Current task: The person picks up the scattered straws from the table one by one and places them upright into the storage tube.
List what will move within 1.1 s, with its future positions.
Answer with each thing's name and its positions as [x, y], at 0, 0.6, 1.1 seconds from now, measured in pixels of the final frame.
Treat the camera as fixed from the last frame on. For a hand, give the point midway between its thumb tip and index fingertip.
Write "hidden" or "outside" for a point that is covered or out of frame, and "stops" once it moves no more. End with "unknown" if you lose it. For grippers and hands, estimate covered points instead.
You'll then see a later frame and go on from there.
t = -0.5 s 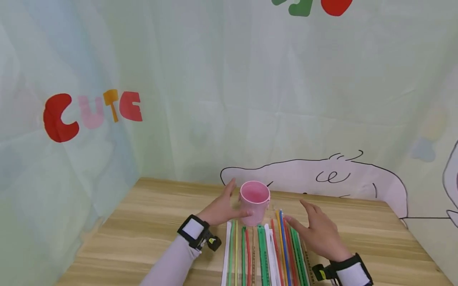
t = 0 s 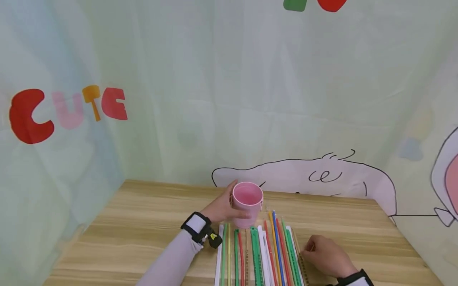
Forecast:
brown paper-wrapped straw: [301, 259] [301, 257] [309, 250]

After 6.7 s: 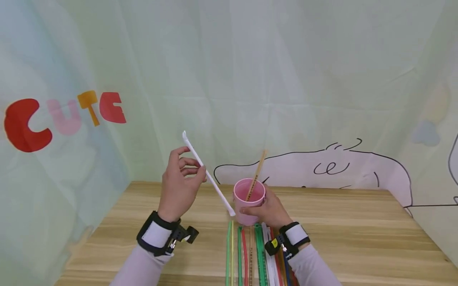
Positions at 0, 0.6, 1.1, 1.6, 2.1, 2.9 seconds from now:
white paper-wrapped straw: [208, 174] [231, 167] [238, 184] stops
left hand: [192, 158] [214, 157] [224, 173] [236, 188] [248, 193] [245, 193]
right hand: [236, 196] [236, 195] [236, 195] [238, 195] [242, 195] [250, 195]

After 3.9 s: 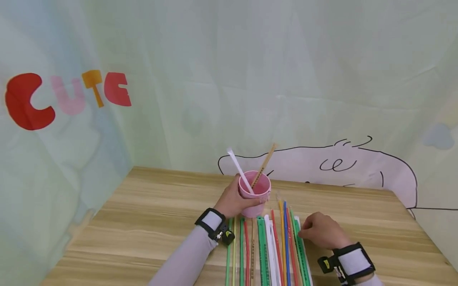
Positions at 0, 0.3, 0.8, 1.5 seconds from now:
dark green wrapped straw: [301, 251] [301, 251] [301, 250] [312, 233]
right hand: [291, 232] [290, 233] [289, 232] [304, 200]

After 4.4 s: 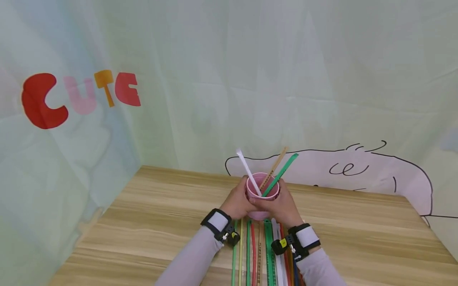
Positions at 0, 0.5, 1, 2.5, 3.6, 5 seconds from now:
thin light green straw: [235, 255] [235, 255] [235, 255] [221, 189] [242, 168] [242, 171]
left hand: [253, 191] [249, 187] [233, 203] [206, 159] [227, 158] [260, 186]

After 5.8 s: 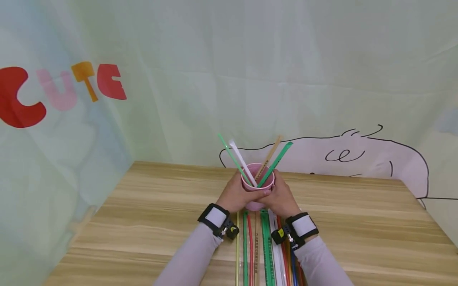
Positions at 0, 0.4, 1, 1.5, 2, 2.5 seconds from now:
white paper-wrapped straw: hidden hidden [310, 247] [310, 247] [310, 246] [317, 239]
right hand: [247, 181] [246, 183] [279, 198] [295, 225] [296, 231] [300, 220]

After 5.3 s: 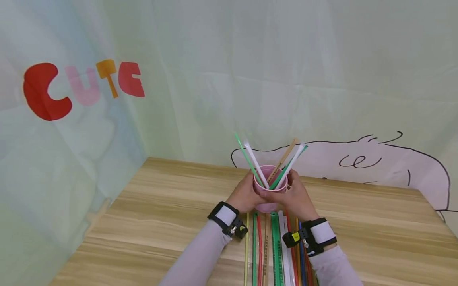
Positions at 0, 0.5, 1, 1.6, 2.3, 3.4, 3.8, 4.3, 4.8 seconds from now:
thin yellow straw: [246, 250] [246, 250] [246, 250] [246, 250] [233, 244] [229, 152] [241, 160] [249, 164] [250, 165]
left hand: [265, 183] [260, 183] [260, 182] [241, 205] [234, 205] [201, 136] [221, 146] [236, 160] [253, 173]

